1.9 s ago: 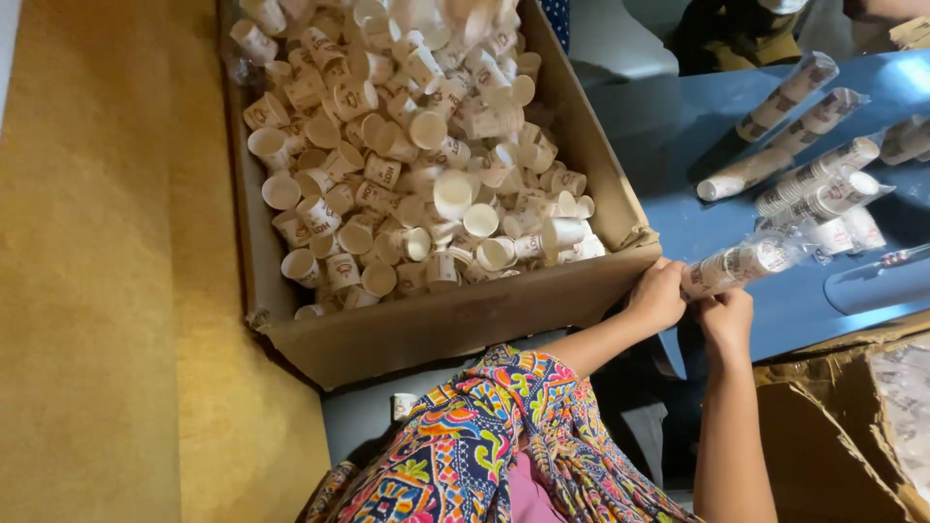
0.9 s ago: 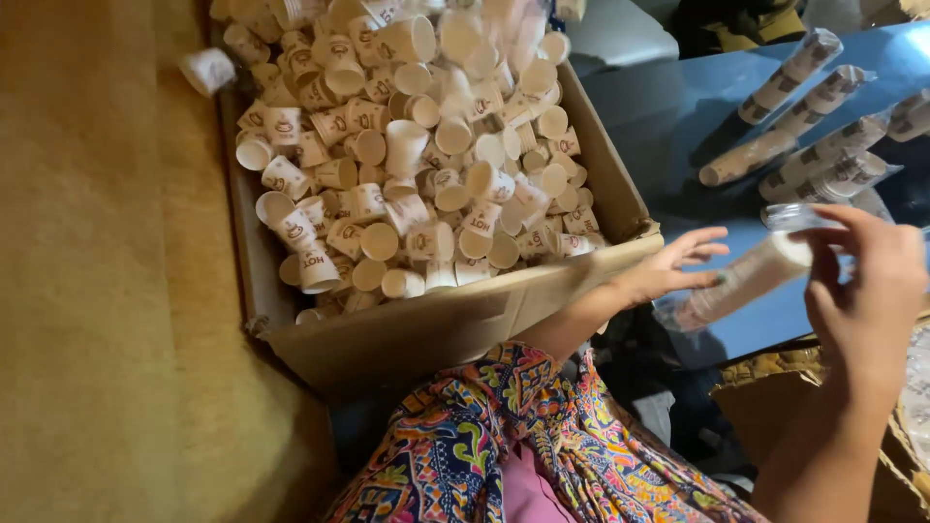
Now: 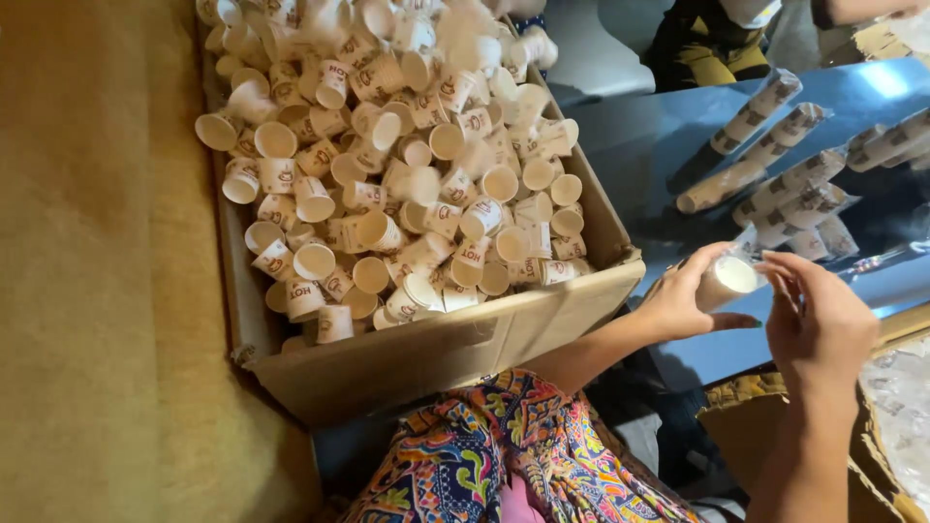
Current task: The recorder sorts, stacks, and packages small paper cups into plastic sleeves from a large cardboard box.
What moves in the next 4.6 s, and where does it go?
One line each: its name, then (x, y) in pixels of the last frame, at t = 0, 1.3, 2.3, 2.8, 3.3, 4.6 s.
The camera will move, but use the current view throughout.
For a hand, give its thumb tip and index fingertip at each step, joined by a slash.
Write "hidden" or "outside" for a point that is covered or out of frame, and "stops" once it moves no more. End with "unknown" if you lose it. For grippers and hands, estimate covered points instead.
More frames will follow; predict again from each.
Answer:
plastic sleeve of stacked paper cups: (727, 279) (744, 307) (849, 279) (814, 269) (803, 269) (803, 269)
left hand: (752, 327)/(733, 244) (751, 312)/(745, 278) (742, 310)/(752, 273) (647, 223)/(653, 187) (258, 90)/(221, 84) (317, 117)/(302, 107)
right hand: (790, 268)/(785, 262) (749, 315)/(756, 299) (802, 281)/(880, 301) (769, 273)/(844, 287) (679, 209)/(712, 178) (544, 128)/(550, 124)

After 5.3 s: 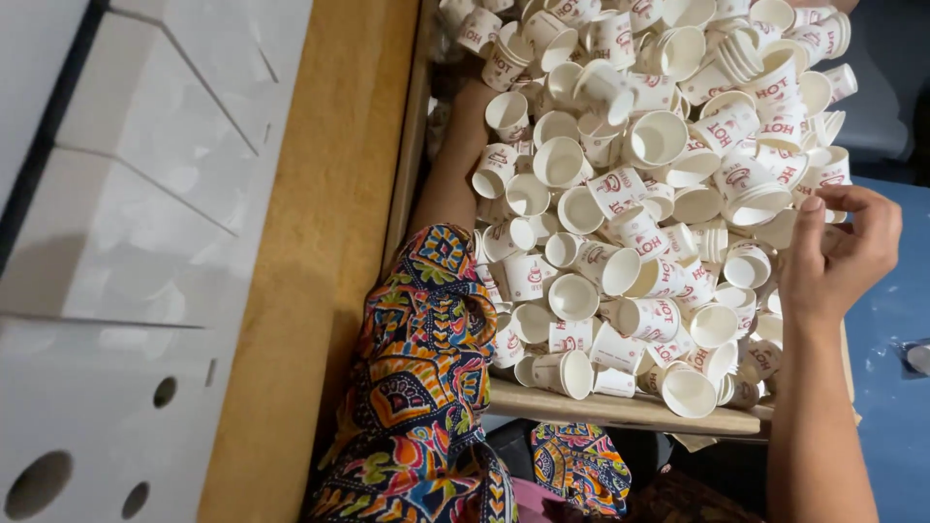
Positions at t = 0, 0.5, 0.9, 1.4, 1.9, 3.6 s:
crumpled clear plastic sleeves: hidden hidden hidden (473, 33) (496, 32) hidden
left hand: (501, 78)/(504, 88) (514, 72)/(527, 76) (506, 27)/(503, 6) (486, 49)/(482, 51) (497, 58)/(507, 33) unknown
right hand: (812, 198)/(826, 203) (803, 221)/(818, 224) (802, 230)/(811, 231) (799, 221)/(811, 227) (802, 225)/(817, 226) (816, 200)/(829, 201)

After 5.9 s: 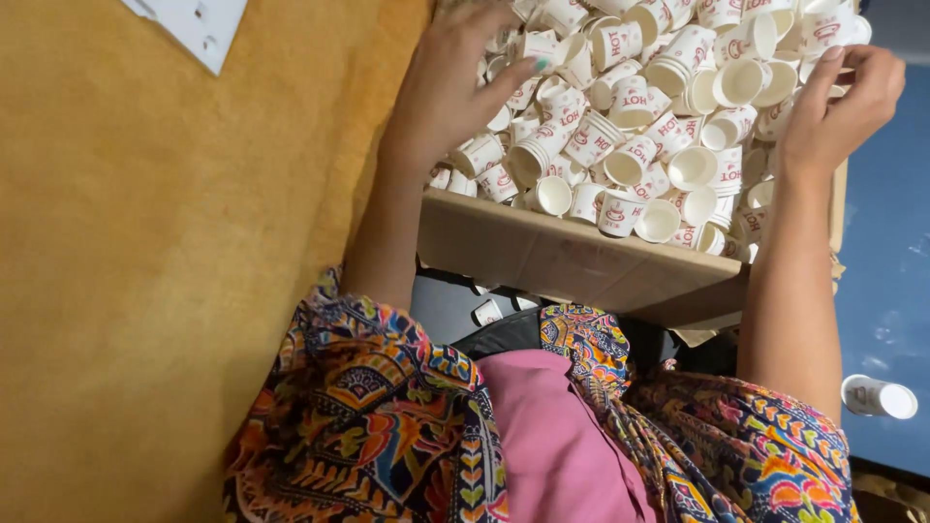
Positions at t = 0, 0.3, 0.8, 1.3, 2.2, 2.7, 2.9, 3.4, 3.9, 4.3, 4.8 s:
short stack of white printed paper cups: (487, 311) (487, 311) (487, 311) (487, 311) (490, 298) (499, 266) (590, 129) outside outside (745, 1) (754, 42)
white paper cup with red print: (526, 302) (526, 302) (526, 302) (526, 302) (515, 307) (542, 314) (671, 232) outside outside hidden hidden
left hand: (510, 56)/(496, 25) (501, 178)/(469, 109) (557, 56)/(519, 31) (531, 223)/(530, 218) (487, 330)/(497, 308) (501, 298)/(519, 249) (590, 155)/(603, 96) outside outside/(746, 3) (718, 12)/outside (734, 57)/(745, 22)
right hand: (838, 61)/(839, 65) (836, 56)/(839, 56) (834, 63)/(833, 59) (829, 99)/(822, 100) (523, 312)/(515, 304) (564, 315)/(537, 298) (660, 245)/(665, 205) outside (752, 1)/outside (854, 17)/(862, 9) (847, 68)/(858, 52)

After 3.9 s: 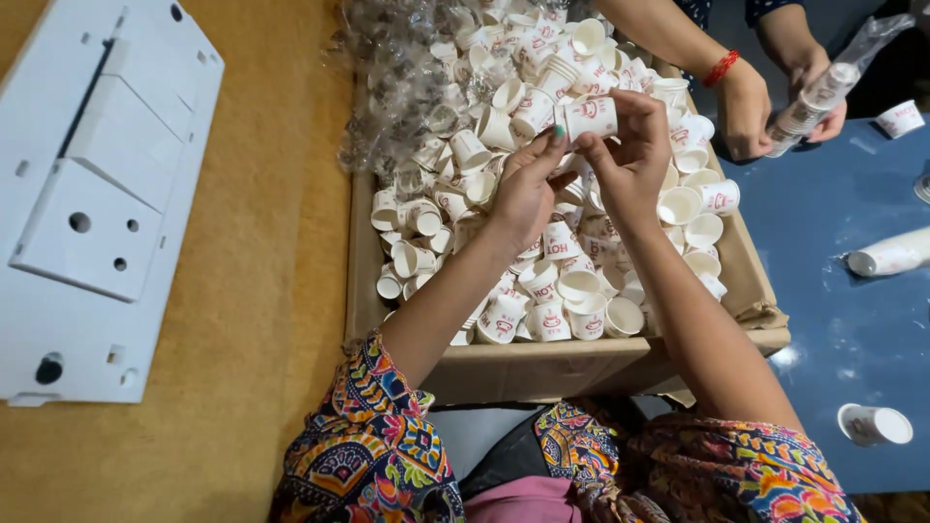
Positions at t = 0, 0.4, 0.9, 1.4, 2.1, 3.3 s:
short stack of white printed paper cups: (583, 119) (580, 131) (600, 155) (606, 172) (591, 159) (575, 170)
white paper cup with red print: hidden hidden (656, 154) (642, 140) (608, 148) hidden
left hand: (556, 134)/(580, 132) (565, 142)/(553, 130) (591, 168)/(590, 140) (595, 185)/(599, 156) (582, 168)/(576, 136) (572, 162)/(570, 147)
right hand: (580, 134)/(615, 98) (660, 121)/(664, 114) (679, 150)/(680, 138) (652, 150)/(663, 156) (648, 167)/(650, 157) (609, 158)/(624, 158)

